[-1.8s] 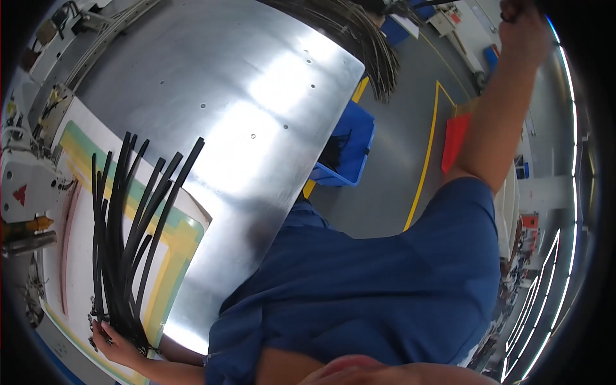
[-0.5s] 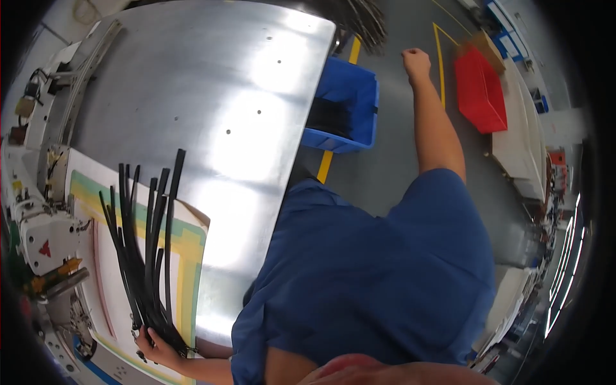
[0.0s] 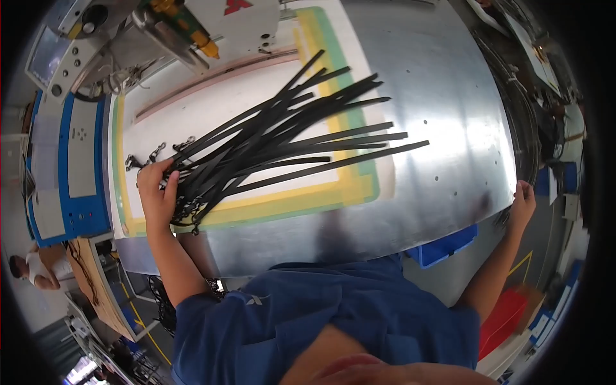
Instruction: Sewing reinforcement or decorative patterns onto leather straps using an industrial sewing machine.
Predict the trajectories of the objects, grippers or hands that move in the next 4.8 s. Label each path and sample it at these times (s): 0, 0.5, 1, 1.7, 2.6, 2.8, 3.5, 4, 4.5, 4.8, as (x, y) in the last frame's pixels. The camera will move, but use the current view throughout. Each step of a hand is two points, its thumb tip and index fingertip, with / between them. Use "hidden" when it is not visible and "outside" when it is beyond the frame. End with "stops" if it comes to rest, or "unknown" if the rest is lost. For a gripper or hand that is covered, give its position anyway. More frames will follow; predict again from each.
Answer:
bunch of black straps with clasps: (265, 146) (252, 162) (257, 164) (251, 163) stops
black leather strap with clasp: hidden hidden hidden (214, 111) (240, 99) (233, 92) (235, 77) stops
white template board with taped edges: (245, 125) (245, 125) (243, 129) (230, 132) stops
small black thread snips: hidden hidden hidden (197, 97) (223, 111) (215, 100) (219, 86) (219, 90) (214, 93) (215, 95)
left hand: (174, 174)/(170, 167) (157, 169)/(153, 152) (191, 137)/(197, 124) (152, 94)/(156, 107) (188, 109)/(194, 105) (186, 108)/(187, 102) (187, 105)/(188, 95) (183, 106)/(190, 95) stops
right hand: (520, 183)/(518, 183) (376, 113)/(371, 107) (255, 142)/(263, 134) (187, 114)/(192, 109) (218, 115)/(209, 98) (210, 105)/(206, 96) (219, 84)/(207, 86) (221, 83)/(208, 87) (217, 84)/(203, 91) (219, 85)/(203, 93)

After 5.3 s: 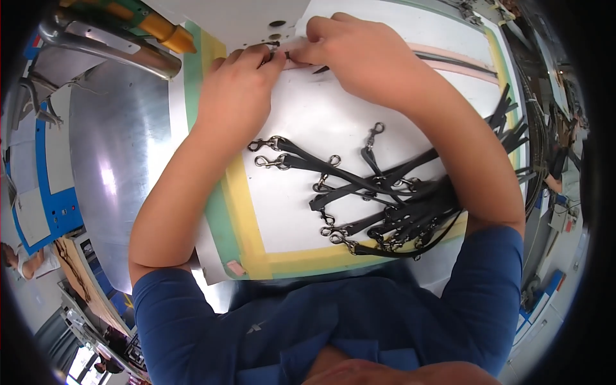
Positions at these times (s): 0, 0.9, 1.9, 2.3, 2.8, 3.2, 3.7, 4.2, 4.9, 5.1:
black leather strap with clasp: (390, 52) hidden (394, 49) (391, 49) (403, 54) (403, 50) stops
small black thread snips: (322, 69) hidden hidden hidden (339, 69) (337, 75) (329, 74) stops
left hand: (258, 74)/(279, 55) (249, 72)/(273, 48) (245, 77)/(268, 51) (264, 74)/(278, 47) (278, 85)/(275, 57) (280, 96)/(272, 74) (282, 92)/(274, 55) stops
right hand: (327, 54)/(302, 53) (348, 43)/(367, 26) (494, 68)/(505, 68) (503, 86)/(498, 76) (342, 73)/(334, 58) (347, 69)/(332, 53) (340, 67)/(330, 57) (342, 64)/(332, 57) (341, 64)/(330, 49) (342, 65)/(327, 49)

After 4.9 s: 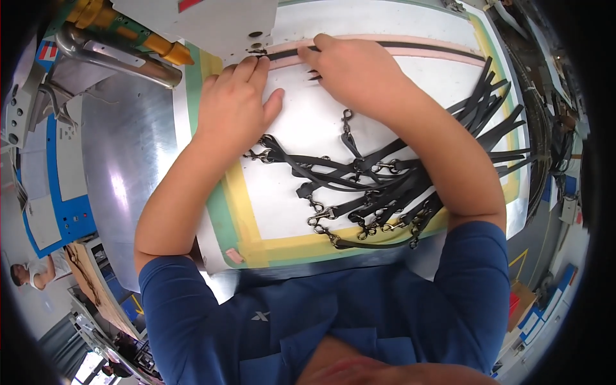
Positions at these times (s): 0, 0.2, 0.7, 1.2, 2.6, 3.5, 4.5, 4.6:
black leather strap with clasp: (382, 43) (381, 42) (387, 44) (391, 43) (364, 40) (360, 38) (350, 39) (349, 39)
white template board with taped edges: (346, 125) (348, 123) (351, 121) (350, 119) (351, 113) (356, 108) (362, 111) (362, 111)
small black thread snips: (316, 75) (314, 74) (320, 71) (321, 66) (384, 60) (391, 63) (421, 64) (420, 65)
left hand: (275, 93)/(262, 60) (275, 91)/(261, 60) (280, 92)/(268, 62) (285, 87)/(274, 58) (326, 83)/(306, 47) (381, 83)/(351, 42) (406, 84)/(381, 41) (408, 84)/(382, 42)
right hand: (325, 63)/(315, 51) (326, 64)/(312, 51) (330, 66)/(312, 51) (330, 63)/(317, 53) (396, 57)/(381, 44) (404, 59)/(397, 48) (435, 62)/(417, 46) (434, 62)/(415, 45)

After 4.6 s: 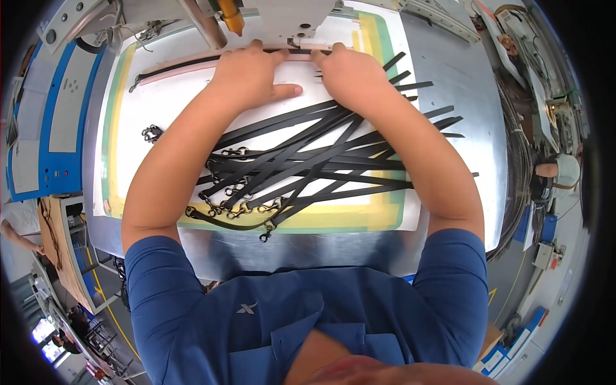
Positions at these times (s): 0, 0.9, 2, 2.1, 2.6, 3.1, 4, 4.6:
bunch of black straps with clasps: (301, 159) (301, 159) (301, 159) (301, 159) (301, 159) (301, 159) (284, 151) (241, 165)
black leather strap with clasp: (244, 53) (221, 56) (219, 56) (218, 56) (218, 58) (218, 58) (254, 52) (287, 52)
white template board with taped edges: (248, 114) (237, 117) (226, 119) (225, 119) (224, 119) (225, 119) (241, 114) (261, 117)
small black thread snips: (320, 74) (333, 73) (328, 54) (328, 52) (325, 48) (332, 61) hidden hidden
left hand: (296, 91)/(280, 55) (317, 98)/(300, 54) (247, 98)/(240, 57) (252, 99)/(242, 59) (248, 101)/(240, 59) (246, 99)/(238, 59) (270, 181)/(302, 139) (212, 160)/(211, 107)
right hand: (333, 70)/(318, 56) (342, 75)/(329, 59) (336, 63)/(334, 45) (333, 59)/(330, 42) (331, 57)/(329, 45) (341, 66)/(333, 59) (364, 62)/(369, 65) (295, 59)/(294, 56)

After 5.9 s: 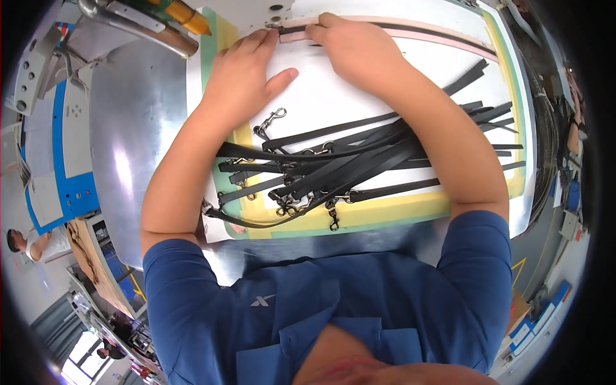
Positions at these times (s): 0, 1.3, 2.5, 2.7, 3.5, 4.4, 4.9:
black leather strap with clasp: (390, 26) (386, 26) (402, 28) (402, 29) (378, 26) (370, 25) (365, 25)
white template board with taped edges: (358, 101) (355, 105) (364, 96) (365, 96) (362, 91) stops
small black thread snips: (317, 44) (325, 46) (351, 38) (351, 37) hidden hidden hidden
left hand: (290, 70)/(271, 32) (293, 68)/(274, 30) (298, 68)/(279, 33) (297, 67)/(279, 33) (315, 70)/(293, 31) (365, 69)/(337, 28) (374, 68)/(346, 27)
right hand: (332, 43)/(320, 37) (337, 42)/(320, 32) (368, 38)/(345, 29) (370, 38)/(350, 31) (384, 42)/(362, 33) (403, 42)/(380, 33) (449, 50)/(428, 37)

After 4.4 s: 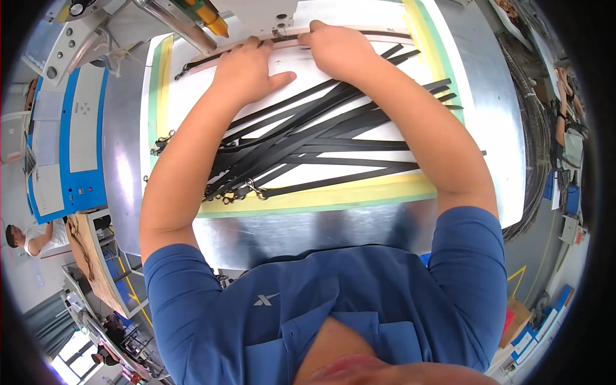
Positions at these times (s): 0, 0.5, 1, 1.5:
black leather strap with clasp: (294, 37) (287, 38) (262, 42) (264, 40)
white template board with taped edges: (294, 96) (293, 94) (285, 101) (283, 103)
left hand: (289, 76)/(267, 44) (297, 74)/(275, 42) (330, 69)/(305, 36) (340, 67)/(322, 33)
right hand: (325, 46)/(307, 43) (377, 45)/(357, 37) (370, 46)/(349, 37) (391, 44)/(373, 36)

